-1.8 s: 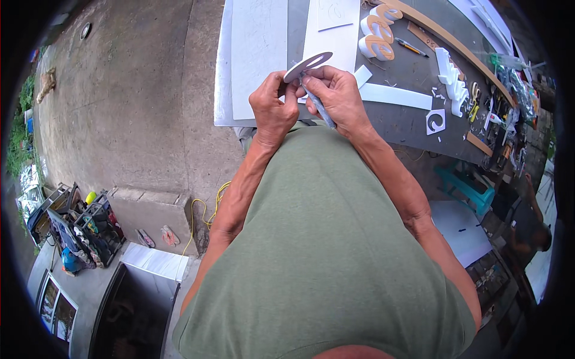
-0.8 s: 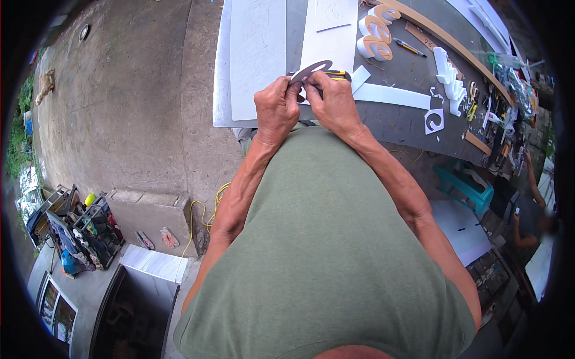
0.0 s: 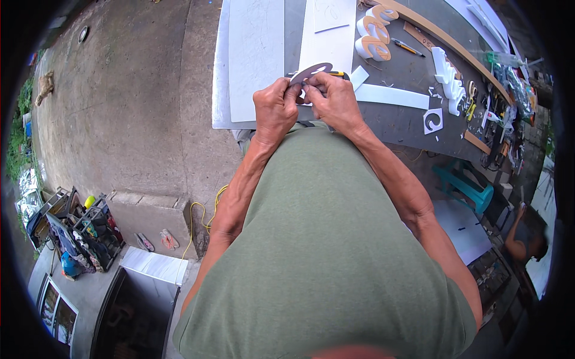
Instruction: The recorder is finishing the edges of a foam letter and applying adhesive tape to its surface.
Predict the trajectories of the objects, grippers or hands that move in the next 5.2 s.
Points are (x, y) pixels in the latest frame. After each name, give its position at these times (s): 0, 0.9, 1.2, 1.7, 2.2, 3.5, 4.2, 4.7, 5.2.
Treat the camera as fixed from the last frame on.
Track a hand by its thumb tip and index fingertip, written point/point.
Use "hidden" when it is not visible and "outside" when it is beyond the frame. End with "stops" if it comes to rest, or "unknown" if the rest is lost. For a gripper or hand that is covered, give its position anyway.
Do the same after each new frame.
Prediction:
white foam letter e: (310, 74) (311, 71) (310, 70) (294, 66) (291, 62) (305, 71) (310, 75) (309, 69) (309, 68)
gray rolled sandpaper stick: (306, 86) (314, 82) (318, 85) (325, 92) (293, 78) (305, 78) (309, 84) (324, 100) (325, 94)
left hand: (297, 84)/(296, 88) (296, 80)/(295, 83) (295, 78)/(295, 80) (281, 76)/(283, 58) (284, 77)/(292, 58) (298, 83)/(292, 86) (301, 88)/(298, 92) (301, 86)/(301, 86) (300, 84)/(299, 85)
right hand: (307, 83)/(308, 83) (318, 86)/(321, 84) (319, 89)/(321, 87) (328, 101)/(319, 85) (310, 85)/(298, 68) (307, 81)/(311, 79) (306, 84)/(310, 83) (308, 77)/(305, 81) (312, 73)/(309, 78)

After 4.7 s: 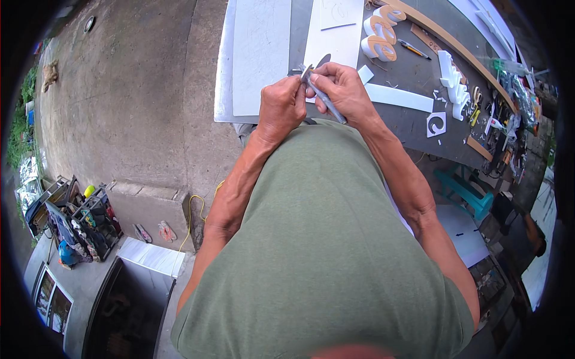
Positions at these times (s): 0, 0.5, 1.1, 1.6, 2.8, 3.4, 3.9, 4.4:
gray rolled sandpaper stick: (327, 101) (328, 95) (314, 81) (332, 95) (312, 79) (314, 77) (323, 87) (307, 73)
right hand: (311, 76)/(309, 81) (315, 73)/(313, 78) (314, 80)/(316, 83) (322, 69)/(317, 74) (316, 91)/(318, 87) (320, 90)/(317, 85) (329, 92)/(324, 83) (318, 94)/(312, 74)

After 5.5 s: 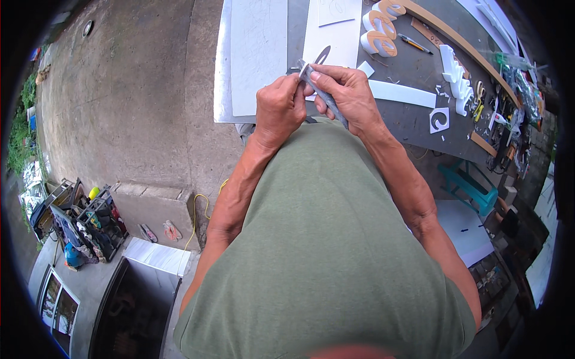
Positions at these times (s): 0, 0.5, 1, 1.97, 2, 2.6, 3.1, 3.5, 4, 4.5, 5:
white foam letter e: (313, 65) (316, 67) (316, 66) (316, 76) (316, 76) (307, 71) (308, 73) (309, 74) (297, 71) (314, 88) (316, 73)
gray rolled sandpaper stick: (326, 97) (328, 99) (324, 103) (339, 67) (338, 67) (329, 81) (324, 84) (317, 81) (341, 84) (344, 86) (343, 36)
left hand: (301, 85)/(301, 83) (304, 87)/(306, 82) (302, 86)/(304, 86) (299, 87)/(297, 84) (300, 88)/(298, 84) (290, 74)/(293, 75) (304, 82)/(301, 77) (302, 83)/(298, 83) (285, 76)/(285, 73) (290, 87)/(306, 79) (307, 72)/(307, 65)
right hand: (315, 74)/(305, 70) (315, 79)/(307, 76) (315, 86)/(310, 83) (343, 76)/(338, 60) (341, 76)/(336, 60) (339, 96)/(334, 78) (332, 95)/(330, 84) (322, 89)/(319, 77) (341, 91)/(337, 78) (332, 74)/(328, 61) (338, 52)/(333, 34)

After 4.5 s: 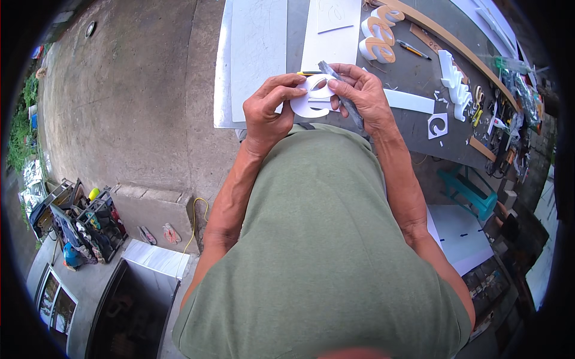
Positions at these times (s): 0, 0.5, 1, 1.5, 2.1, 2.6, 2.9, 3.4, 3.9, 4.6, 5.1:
white foam letter e: (313, 96) (314, 81) (307, 76) (313, 73) (306, 76) (309, 79) (312, 79) (309, 79) (305, 90) (275, 67) (275, 70)
gray rolled sandpaper stick: (342, 94) (341, 45) (337, 101) (335, 104) (336, 103) (332, 107) (329, 106) (329, 105) (321, 97) (297, 91) (283, 80)
left hand: (288, 95)/(304, 87) (306, 80)/(305, 73) (301, 79)/(299, 60) (308, 83)/(311, 77) (303, 80)/(297, 57) (306, 86)/(306, 65) (309, 88)/(309, 62) (313, 94)/(311, 64) (308, 91)/(306, 75) (269, 72)/(260, 62) (272, 85)/(268, 81)
right hand: (330, 82)/(326, 69) (336, 60)/(332, 42) (330, 89)/(322, 69) (328, 91)/(320, 86) (329, 87)/(324, 82) (320, 86)/(319, 87) (318, 81)/(317, 83) (321, 84)/(317, 82) (312, 102)/(314, 85) (283, 82)/(283, 83) (282, 83)/(289, 82)

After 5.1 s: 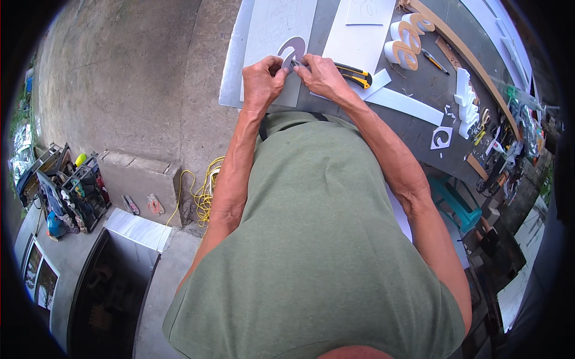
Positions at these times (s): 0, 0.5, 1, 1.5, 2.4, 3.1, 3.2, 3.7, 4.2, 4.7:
white foam letter e: (292, 53) (292, 55) (295, 56) (298, 57) (298, 60) (300, 57) (297, 61) (303, 61) (307, 62) (298, 59)
gray rolled sandpaper stick: (298, 65) (298, 65) (302, 70) (303, 69) (304, 75) (305, 69) (303, 76) (307, 73) stops
left hand: (287, 68)/(283, 63) (287, 70)/(283, 66) (289, 71)/(285, 67) (292, 74)/(288, 68) stops
right hand: (298, 68)/(304, 67) (297, 68)/(303, 73) (301, 74)/(307, 76) (302, 74)/(308, 75) (301, 76)/(305, 81) (302, 72)/(308, 76) (303, 79)/(308, 87) (305, 76)/(312, 84) (305, 75)/(311, 79) (310, 78)/(316, 79)

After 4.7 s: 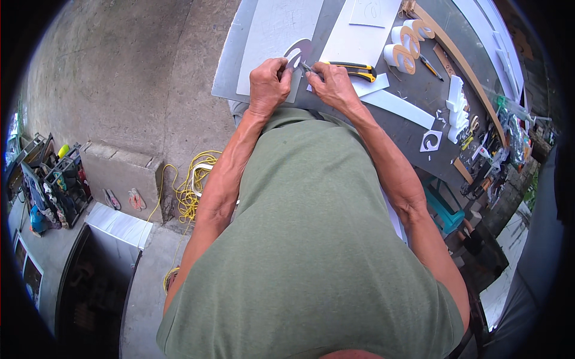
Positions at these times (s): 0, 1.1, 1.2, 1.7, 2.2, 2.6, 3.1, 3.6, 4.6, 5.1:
gray rolled sandpaper stick: (307, 68) (303, 63) (301, 63) (304, 64) (300, 64) (301, 64) (299, 61) (303, 63) (298, 63) (299, 57)
right hand: (308, 74)/(312, 76) (301, 67)/(307, 68) (300, 67)/(305, 69) (303, 69)/(310, 70) (301, 67)/(305, 68) (303, 69)/(305, 68) (297, 66)/(301, 74) (305, 69)/(310, 68) (296, 66)/(301, 74) (296, 63)/(301, 66)

